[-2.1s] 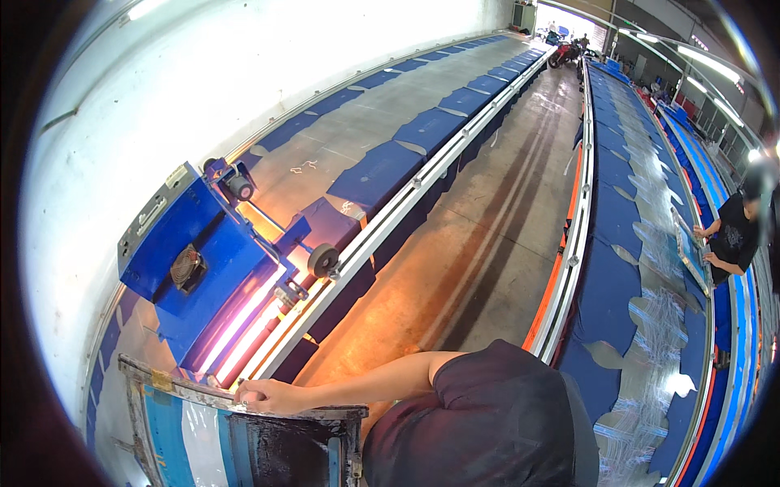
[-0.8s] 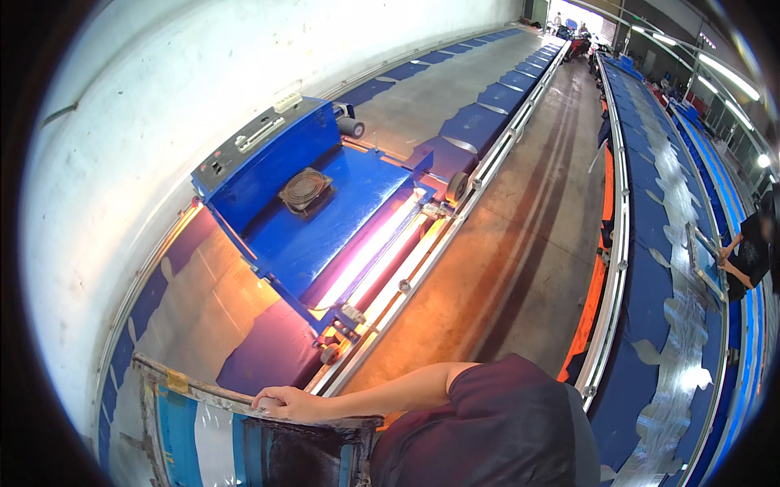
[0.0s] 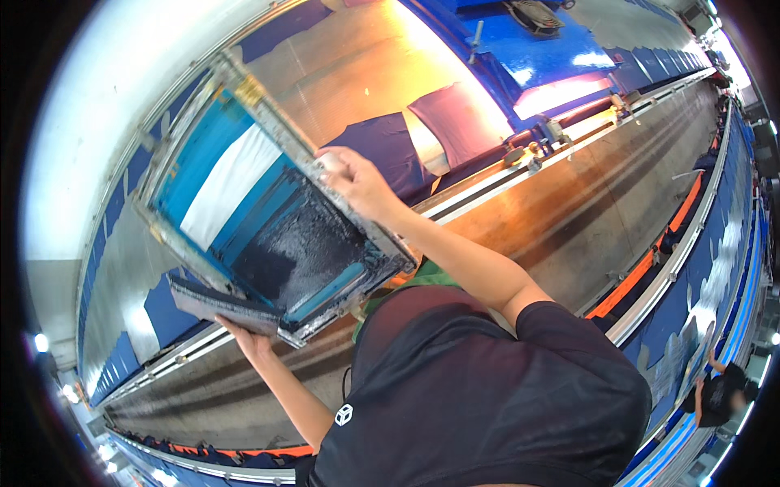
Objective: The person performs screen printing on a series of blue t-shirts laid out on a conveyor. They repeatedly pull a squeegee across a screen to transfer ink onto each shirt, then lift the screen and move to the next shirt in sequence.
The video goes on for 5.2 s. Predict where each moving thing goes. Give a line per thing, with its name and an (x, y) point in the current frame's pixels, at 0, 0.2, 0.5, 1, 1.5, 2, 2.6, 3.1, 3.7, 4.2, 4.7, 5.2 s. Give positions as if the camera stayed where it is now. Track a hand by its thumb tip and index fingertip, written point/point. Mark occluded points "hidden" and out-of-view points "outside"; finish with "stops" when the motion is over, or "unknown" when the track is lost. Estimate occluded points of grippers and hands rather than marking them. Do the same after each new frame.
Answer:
metal-framed blue printing screen: (266, 209) (271, 212) (281, 194) (281, 202) (284, 208) (286, 213) (287, 217) stops
ink-stained squeegee: (227, 307) (228, 298) (214, 248) (234, 246) (258, 232) (305, 247) (291, 252) (290, 257) (279, 256) (300, 253) (293, 247) (277, 208)
left hand: (214, 317)/(229, 297) (214, 307)/(228, 288) (204, 260)/(219, 240) (221, 254)/(239, 245) (247, 242)/(245, 249) (305, 256)/(285, 256) (290, 260)/(268, 260) (289, 260)/(275, 257) (287, 278)/(282, 286) (299, 260)/(280, 261) (290, 257)/(276, 249) (270, 221)/(262, 214)
right hand: (323, 178)/(319, 154) (338, 174)/(339, 148) (335, 136)/(337, 126) (330, 153)/(331, 144) (318, 166)/(322, 156) (322, 169)/(328, 159) (322, 170)/(328, 160) (322, 170)/(327, 164) (327, 169)/(326, 167) (328, 163)/(330, 162) (328, 167)/(335, 164) (325, 181)/(327, 166)

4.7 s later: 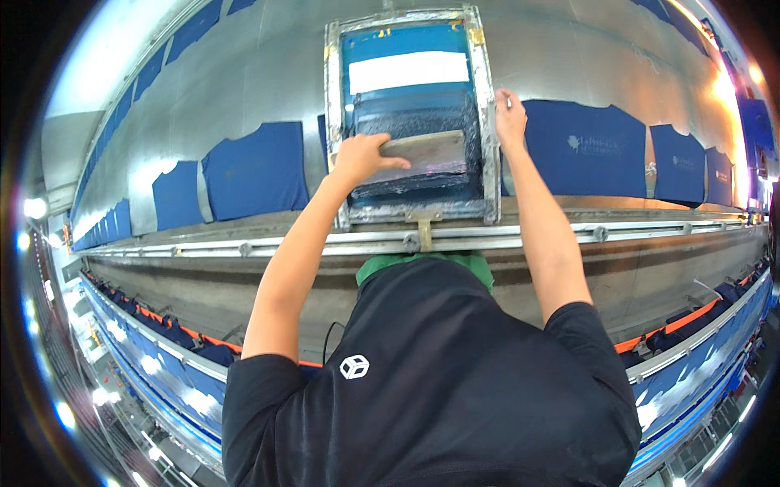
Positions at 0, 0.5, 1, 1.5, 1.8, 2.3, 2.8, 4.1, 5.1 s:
metal-framed blue printing screen: (409, 112) (412, 118) (412, 118) (412, 118) (412, 118) (412, 118) (412, 118) (412, 118) (299, 131)
ink-stained squeegee: (414, 156) (419, 100) (414, 113) (417, 210) (416, 155) (420, 173) (420, 99) (418, 101) (292, 208)
left hand: (408, 168)/(386, 146) (401, 111)/(393, 97) (383, 126)/(385, 109) (378, 227)/(389, 205) (379, 172)/(378, 158) (384, 183)/(385, 169) (389, 112)/(384, 102) (406, 113)/(395, 97) (277, 224)/(274, 207)
right hand: (498, 93)/(500, 93) (493, 106)/(502, 92) (455, 117)/(452, 103) (470, 222)/(456, 198) (459, 160)/(461, 143) (462, 171)/(459, 156) (455, 105)/(461, 91) (502, 98)/(507, 94) (369, 99)/(368, 100)

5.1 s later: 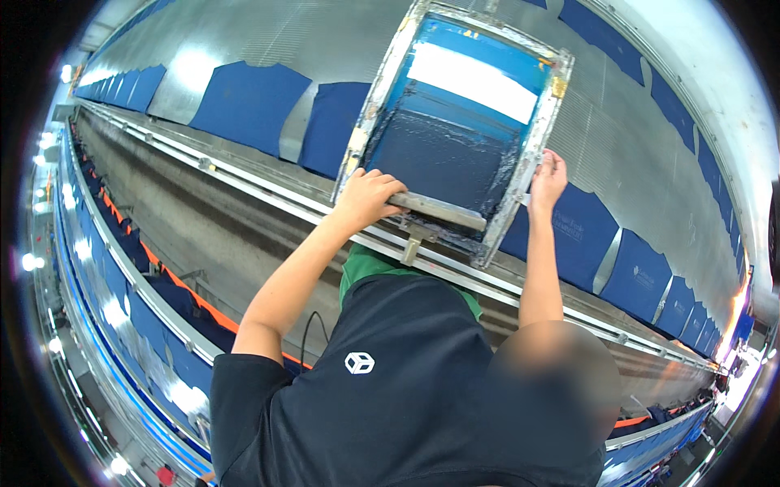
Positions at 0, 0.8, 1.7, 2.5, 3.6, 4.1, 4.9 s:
metal-framed blue printing screen: (453, 128) (415, 122) (410, 121) (410, 121) (410, 121) (410, 121) (418, 117)
ink-stained squeegee: (427, 208) (407, 128) (383, 184) (402, 160) (387, 177) (395, 161) (375, 201)
left hand: (395, 213)/(404, 194) (362, 129)/(377, 117) (340, 175)/(361, 166) (365, 153)/(374, 142) (372, 186)/(370, 164) (395, 155)/(387, 136) (352, 209)/(373, 189)
right hand: (550, 158)/(544, 155) (500, 145)/(501, 144) (425, 208)/(426, 187) (439, 182)/(445, 165) (408, 198)/(419, 180) (431, 141)/(445, 138) (512, 125)/(512, 124)

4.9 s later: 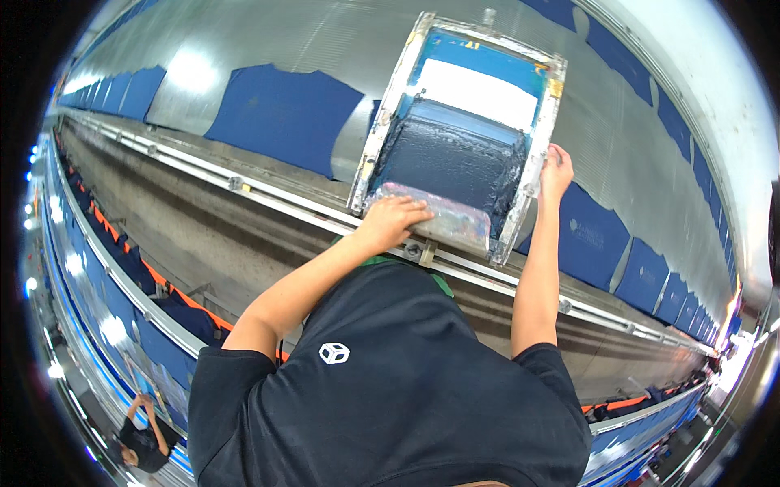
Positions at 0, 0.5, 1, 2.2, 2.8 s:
metal-framed blue printing screen: (463, 134) (319, 87) (308, 90) (293, 87) (293, 87)
ink-stained squeegee: (433, 219) (284, 149) (278, 134) (259, 165) (277, 140)
left hand: (408, 227)/(432, 208) (260, 153)/(261, 140) (248, 135)/(256, 123) (230, 157)/(245, 147) (252, 135)/(261, 125)
right hand: (550, 147)/(548, 144) (401, 96)/(401, 95) (383, 96)/(388, 95) (294, 177)/(292, 158) (305, 147)/(311, 135)

